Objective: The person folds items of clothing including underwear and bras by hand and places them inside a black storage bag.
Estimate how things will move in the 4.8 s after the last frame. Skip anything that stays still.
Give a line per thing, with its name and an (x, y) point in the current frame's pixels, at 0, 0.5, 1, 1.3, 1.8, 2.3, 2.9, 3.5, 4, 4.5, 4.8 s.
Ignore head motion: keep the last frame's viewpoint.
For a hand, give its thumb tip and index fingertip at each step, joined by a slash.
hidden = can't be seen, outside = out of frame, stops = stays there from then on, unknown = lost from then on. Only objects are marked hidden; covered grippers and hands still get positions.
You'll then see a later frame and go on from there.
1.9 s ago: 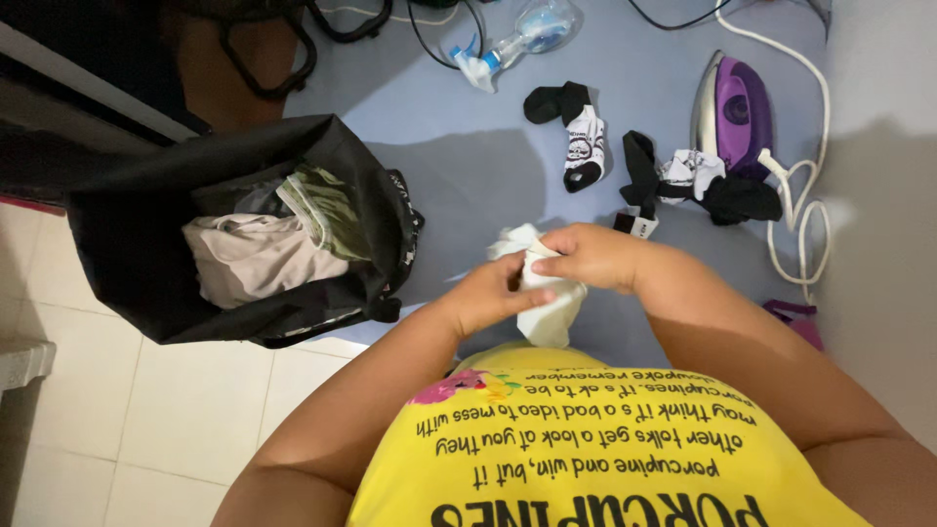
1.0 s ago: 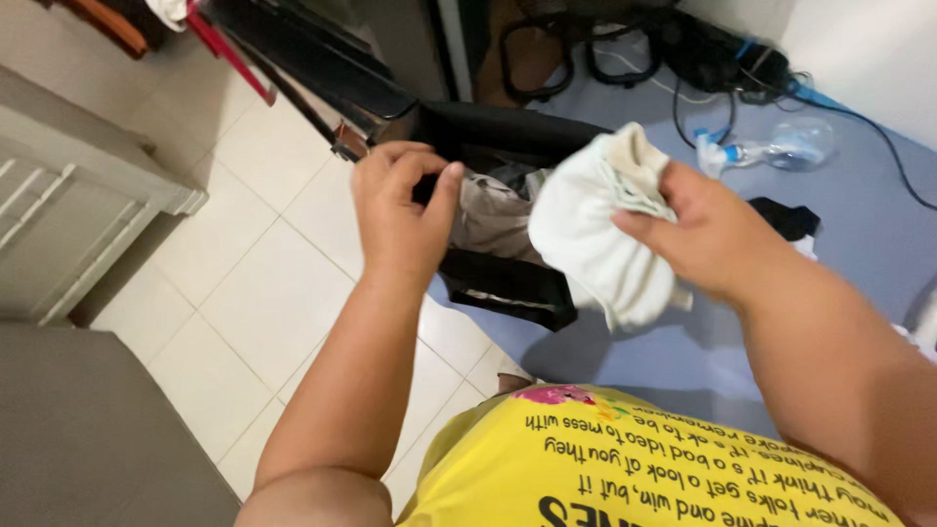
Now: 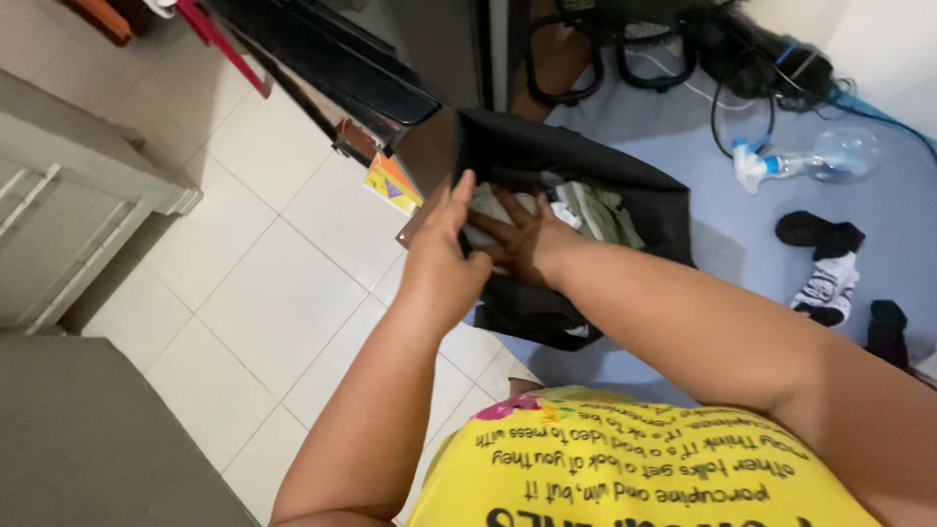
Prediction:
pale mint underwear: (505, 214) (564, 222) stops
black and white patterned sock: (827, 266) (827, 266) (827, 266) (828, 227) (794, 252) (823, 314) (819, 315) (774, 322) (802, 338) (800, 342) (849, 361)
black and white sock: (889, 334) (889, 334) (889, 334) (890, 316) (932, 351) (902, 324) (873, 339) (812, 338) (835, 349) (830, 351) (882, 370)
black storage bag: (568, 227) (579, 208) stops
left hand: (477, 255)/(469, 171) (589, 201)/(573, 121) (806, 307)/(814, 297) (787, 288)/(796, 266) (788, 287)/(790, 275) (817, 318)/(821, 304) (811, 296)/(807, 281) (773, 283)/(781, 293) (792, 296)/(799, 302) (825, 289)/(824, 305) (867, 323)/(892, 285)
right hand: (499, 279)/(472, 257) (677, 235)/(686, 220) (817, 368)/(835, 350) (791, 381)/(784, 357) (863, 393)/(901, 385) (844, 322)/(851, 313) (865, 318)/(868, 303) (789, 340)/(783, 313) (835, 341)/(815, 305) (825, 321)/(816, 309) (825, 325)/(804, 312)

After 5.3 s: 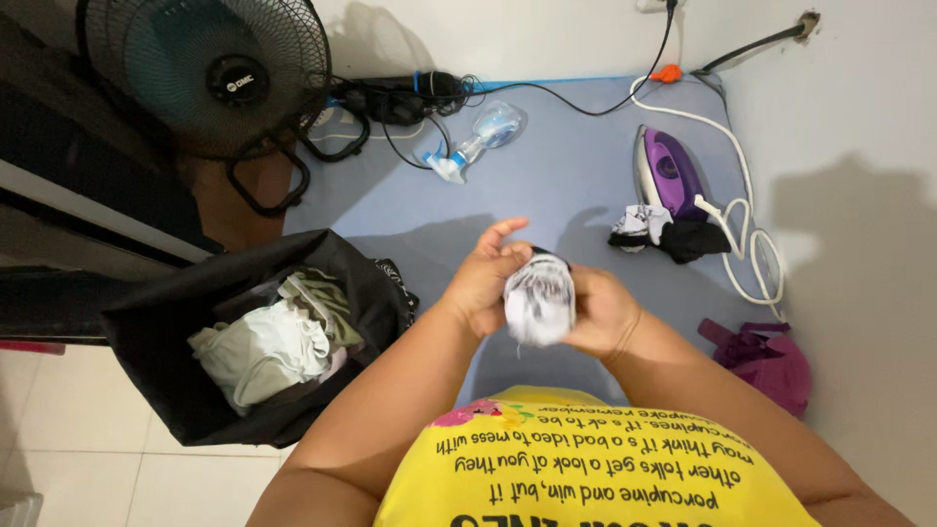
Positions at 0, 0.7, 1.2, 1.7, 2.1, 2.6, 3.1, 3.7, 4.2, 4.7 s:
black and white patterned sock: (539, 299) (514, 266) (290, 310) (241, 325) (210, 314) stops
black and white sock: (542, 299) (518, 267) (294, 310) (244, 324) (210, 314) stops
black and white sock pair with purple print: (666, 233) (666, 233) (666, 233) (666, 233) (666, 233) (643, 229) (544, 260) (536, 266) (530, 283) (535, 300)
left hand: (530, 253)/(528, 224) (515, 261)/(498, 234) (286, 309)/(263, 284) (301, 322)/(268, 306) (354, 262)/(346, 269) (493, 317)/(489, 315) (521, 264)/(529, 264) (513, 264)/(523, 257) (506, 250)/(517, 246) (508, 265)/(529, 269)
right hand: (555, 273)/(530, 264) (555, 251)/(536, 241) (565, 242)/(555, 247) (547, 261)/(540, 262) (604, 247)/(611, 232) (596, 271)/(589, 245) (565, 254)/(563, 246) (552, 276)/(549, 254) (560, 261)/(543, 257) (542, 291)/(534, 280)

